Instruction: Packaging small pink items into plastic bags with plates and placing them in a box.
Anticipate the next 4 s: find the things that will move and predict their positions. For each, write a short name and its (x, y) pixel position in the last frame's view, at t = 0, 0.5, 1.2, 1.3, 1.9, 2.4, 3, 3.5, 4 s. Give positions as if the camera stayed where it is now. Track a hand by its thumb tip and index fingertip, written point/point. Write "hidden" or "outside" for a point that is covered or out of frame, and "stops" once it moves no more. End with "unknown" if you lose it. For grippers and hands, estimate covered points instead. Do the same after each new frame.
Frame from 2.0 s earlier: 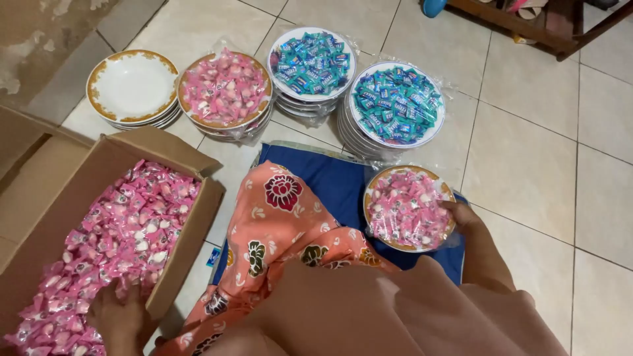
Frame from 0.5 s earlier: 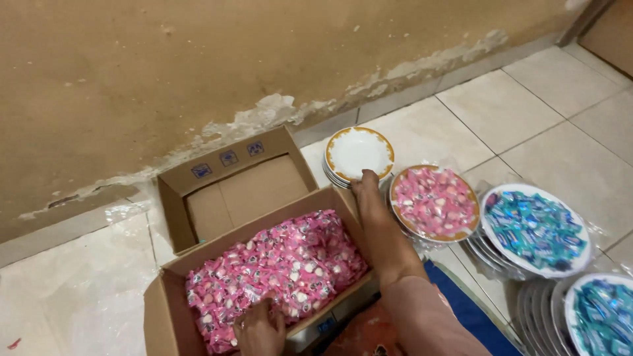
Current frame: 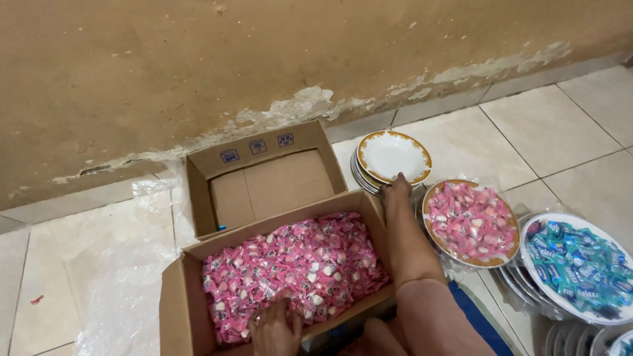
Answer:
white plate with gold rim: (395, 158) (386, 152) (338, 268) (341, 266) (350, 257) (343, 269) (376, 330) (340, 341) (343, 346)
clear plastic bag: (124, 282) (124, 282) (124, 282) (129, 325) (125, 310) (124, 256) (252, 281) (255, 297) (297, 296)
left hand: (297, 311)/(289, 304) (300, 305)/(294, 295) (136, 337)/(125, 328) (152, 337)/(147, 330) (142, 305)/(138, 316) (131, 283)/(134, 276) (259, 310)/(259, 312) outside/(310, 341) outside
right hand: (399, 171)/(403, 173) (398, 176)/(403, 170) (385, 265)/(384, 256) (385, 265)/(383, 253) (394, 261)/(393, 257) (388, 274)/(384, 264) (431, 327)/(430, 324) (395, 348)/(388, 333) (385, 319)/(376, 297)

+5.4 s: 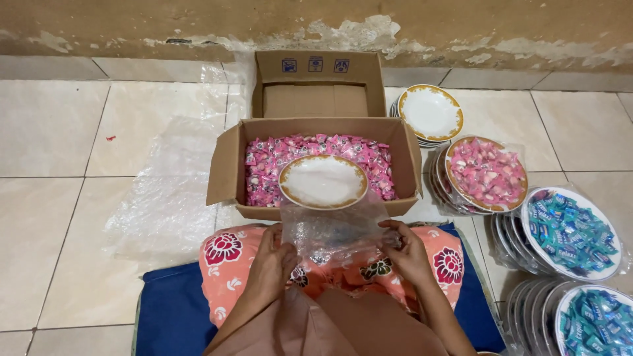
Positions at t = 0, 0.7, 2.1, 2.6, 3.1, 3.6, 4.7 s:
clear plastic bag: (331, 225) (331, 224) (331, 210) (330, 209) (333, 206) (327, 197) (328, 188)
left hand: (295, 254)/(292, 233) (284, 251)/(282, 255) (287, 206)/(291, 206) (285, 217)/(284, 216) (294, 200)/(295, 201) (276, 189)/(280, 187) (284, 186)/(284, 177)
right hand: (379, 244)/(380, 226) (391, 247)/(386, 234) (390, 194)/(386, 195) (370, 220)/(375, 200) (382, 201)/(380, 200) (373, 176)/(366, 175) (370, 185)/(368, 181)

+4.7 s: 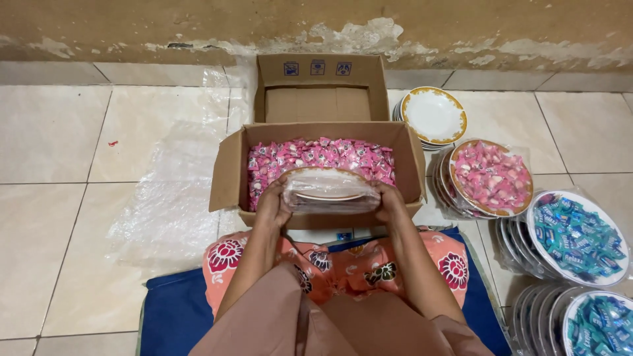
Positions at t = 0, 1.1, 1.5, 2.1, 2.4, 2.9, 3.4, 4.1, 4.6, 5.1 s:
pink wrapped candy: hidden hidden hidden hidden hidden hidden (393, 168) (339, 180) stops
left hand: (286, 189)/(285, 180) (290, 183)/(278, 175) (295, 192)/(306, 172) (276, 174)/(283, 165) (291, 222)/(278, 198) (272, 197)/(269, 192) (278, 185)/(273, 178) (274, 182)/(271, 173) (291, 184)/(295, 173) (278, 180)/(269, 169)
right hand: (372, 187)/(370, 184) (370, 182)/(360, 186) (363, 193)/(353, 162) (383, 173)/(380, 163) (369, 210)/(373, 204) (371, 191)/(370, 184) (390, 174)/(389, 161) (367, 184)/(366, 169) (378, 170)/(378, 154) (377, 173)/(376, 167)

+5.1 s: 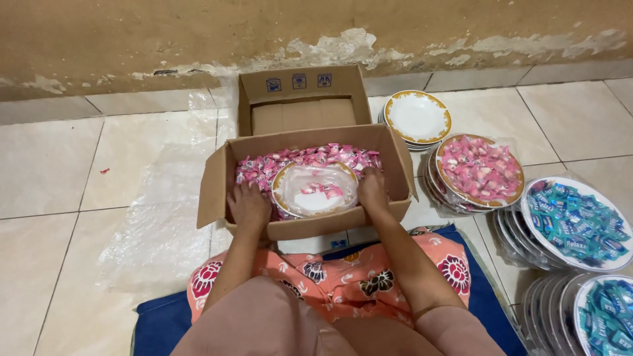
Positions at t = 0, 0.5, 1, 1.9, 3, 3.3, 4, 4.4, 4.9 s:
left hand: (266, 196)/(256, 186) (277, 237)/(277, 240) (261, 205)/(264, 198) (300, 203)/(304, 190) (278, 232)/(281, 234) (279, 236)/(277, 238) (265, 212)/(264, 211) (262, 198)/(262, 188) (265, 200)/(265, 189)
right hand: (364, 180)/(362, 175) (362, 225)/(364, 202) (373, 185)/(368, 178) (375, 179)/(378, 174) (344, 220)/(346, 180) (351, 224)/(355, 209) (360, 199)/(354, 191) (364, 184)/(369, 171) (328, 199)/(323, 185)

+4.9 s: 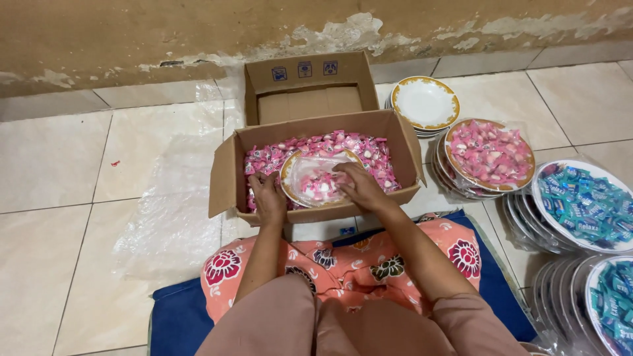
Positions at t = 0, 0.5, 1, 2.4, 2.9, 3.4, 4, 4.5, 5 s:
left hand: (277, 187)/(278, 176) (305, 192)/(308, 190) (279, 168)/(269, 149) (268, 184)/(265, 178) (314, 187)/(309, 163) (281, 185)/(280, 187) (284, 207)/(278, 203) (285, 211)/(284, 210) (276, 202)/(275, 195)
right hand: (341, 185)/(335, 171) (372, 175)/(370, 171) (369, 187)/(367, 177) (371, 170)/(368, 162) (383, 163)/(376, 156) (384, 162)/(379, 158) (377, 175)/(373, 167) (370, 210)/(367, 201) (369, 186)/(370, 174)

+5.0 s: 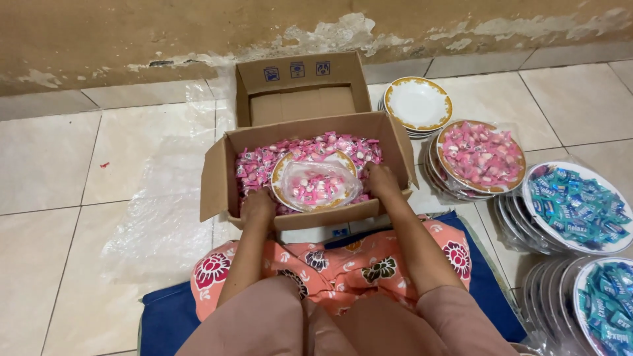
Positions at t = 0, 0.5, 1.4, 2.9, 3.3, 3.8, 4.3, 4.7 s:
left hand: (269, 204)/(269, 197) (265, 196)/(267, 187) (267, 196)/(268, 184) (306, 189)/(301, 173) (296, 193)/(299, 188) (293, 192)/(294, 179) stops
right hand: (363, 188)/(364, 176) (366, 167)/(368, 159) (363, 169)/(361, 160) (371, 168)/(377, 164) (375, 166)/(382, 162) (329, 194)/(322, 184) (305, 192)/(305, 186) (308, 198)/(301, 192)

